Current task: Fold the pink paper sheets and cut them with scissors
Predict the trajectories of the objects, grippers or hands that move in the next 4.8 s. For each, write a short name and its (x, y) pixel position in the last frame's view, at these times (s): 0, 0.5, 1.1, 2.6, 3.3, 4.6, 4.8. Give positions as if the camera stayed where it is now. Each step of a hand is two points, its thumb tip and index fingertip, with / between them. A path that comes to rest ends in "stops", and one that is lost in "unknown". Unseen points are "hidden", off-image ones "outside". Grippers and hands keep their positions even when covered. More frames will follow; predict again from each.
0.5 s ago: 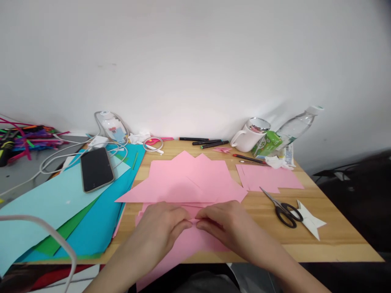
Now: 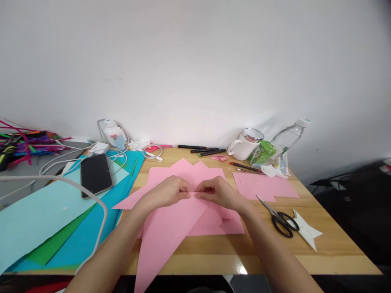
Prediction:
right hand: (196, 196)/(195, 197) (196, 190)/(195, 189) (196, 190)/(195, 187) (202, 185)/(200, 182) (197, 191)/(196, 189) (202, 184)/(200, 181) (202, 184)/(200, 182)

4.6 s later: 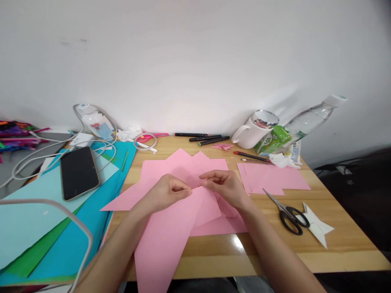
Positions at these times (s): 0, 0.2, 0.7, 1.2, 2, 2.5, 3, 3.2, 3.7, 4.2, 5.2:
folded pink paper sheet: (171, 224) (171, 224) (184, 214) (187, 213) (188, 214) (188, 213) (188, 214) (188, 214) (188, 216) (187, 216) (187, 211)
left hand: (193, 191)/(177, 197) (193, 192)/(178, 199) (187, 189)/(179, 195) (188, 188)/(185, 189) (194, 184)/(193, 183) (195, 185)/(194, 186) (194, 185)/(194, 186) (195, 185)/(193, 188) (197, 186)/(193, 193) (195, 184)/(190, 191) (185, 180)/(183, 185)
right hand: (201, 183)/(200, 178) (202, 183)/(199, 180) (213, 175)/(210, 173) (206, 182)/(205, 186) (203, 185)/(200, 189) (201, 185)/(199, 189) (202, 186)/(202, 192) (201, 186)/(202, 193) (200, 188)/(202, 195) (199, 187)/(201, 196) (211, 189)/(214, 195)

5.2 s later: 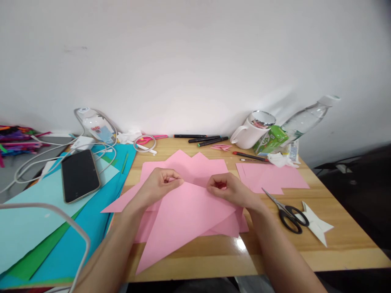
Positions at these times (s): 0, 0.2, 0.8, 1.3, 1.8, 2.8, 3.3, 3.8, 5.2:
folded pink paper sheet: (186, 212) (183, 207) (183, 203) (176, 193) (162, 170) (173, 176) (174, 215) (182, 221) (182, 221)
folded pink paper sheet: (180, 164) (180, 164) (180, 164) (180, 164) (180, 164) (193, 201) (220, 137) (187, 167) (184, 170)
left hand: (184, 181)/(182, 185) (183, 180)/(179, 181) (177, 174)/(176, 179) (165, 164)/(165, 169) (137, 153)/(139, 154) (153, 156)/(151, 159) (172, 179)/(172, 184) (147, 147)/(164, 156) (164, 161)/(161, 160)
right hand: (210, 189)/(213, 196) (212, 187)/(215, 193) (211, 188)/(215, 193) (219, 183)/(223, 187) (218, 174)/(220, 175) (215, 176)/(207, 176) (263, 155)/(259, 148) (243, 159)/(239, 161) (227, 162)/(230, 157)

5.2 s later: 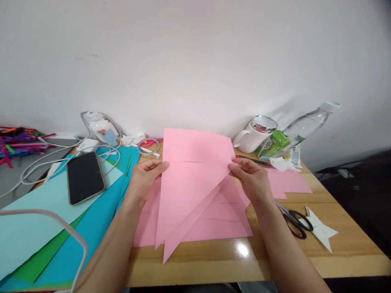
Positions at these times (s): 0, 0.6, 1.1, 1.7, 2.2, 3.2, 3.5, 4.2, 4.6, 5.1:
folded pink paper sheet: (192, 173) (192, 174) (190, 183) (192, 193) (193, 201) (188, 194) (185, 192) (184, 192) (187, 197) (185, 194)
left hand: (170, 164)/(167, 162) (169, 164)/(161, 150) (166, 162)/(168, 158) (171, 167)/(172, 161) (184, 175)/(181, 161) (181, 171)/(182, 167) (175, 168)/(174, 165) (172, 168)/(170, 165) (181, 172)/(180, 171) (176, 169)/(174, 168)
right hand: (231, 165)/(234, 160) (235, 167)/(235, 159) (237, 167)/(238, 172) (230, 176)/(231, 171) (218, 192)/(214, 189) (224, 179)/(223, 173) (231, 177)/(231, 167) (230, 174)/(229, 172) (225, 182)/(223, 175) (224, 182)/(224, 172)

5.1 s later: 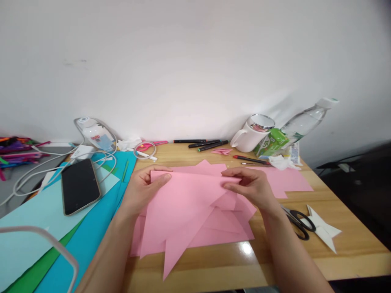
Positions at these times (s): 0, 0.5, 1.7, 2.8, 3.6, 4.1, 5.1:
folded pink paper sheet: (182, 201) (189, 217) (184, 226) (184, 228) stops
left hand: (171, 175)/(171, 173) (176, 196)/(182, 191) (205, 188)/(199, 201) (206, 187)/(202, 198) (206, 188)/(195, 200) (205, 193)/(190, 199) (205, 192)/(191, 199)
right hand: (222, 186)/(222, 175) (216, 179)/(218, 175) (217, 178)/(211, 178) (214, 182)/(211, 182) (213, 182)/(210, 182) (217, 186)/(216, 187) (213, 187)/(215, 189)

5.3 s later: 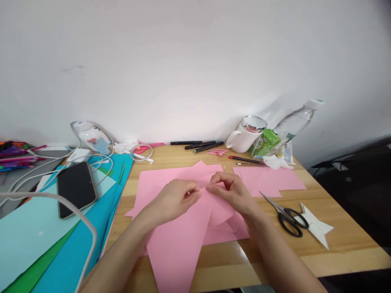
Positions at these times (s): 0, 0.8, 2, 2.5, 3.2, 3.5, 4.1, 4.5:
folded pink paper sheet: (182, 230) (179, 218) (195, 185) (185, 201) (180, 203) (179, 206) stops
left hand: (200, 192)/(189, 202) (173, 192)/(166, 201) (174, 213)/(177, 215) (179, 197)/(178, 203) (171, 181)/(171, 189) (172, 185)/(168, 192) (172, 185)/(166, 193) (171, 183)/(160, 184)
right hand: (207, 186)/(213, 191) (213, 191)/(213, 193) (213, 172)/(213, 176) (205, 187)/(203, 189) (201, 190)/(198, 193) (201, 190)/(199, 197) (198, 192)/(197, 200) (197, 192)/(200, 203)

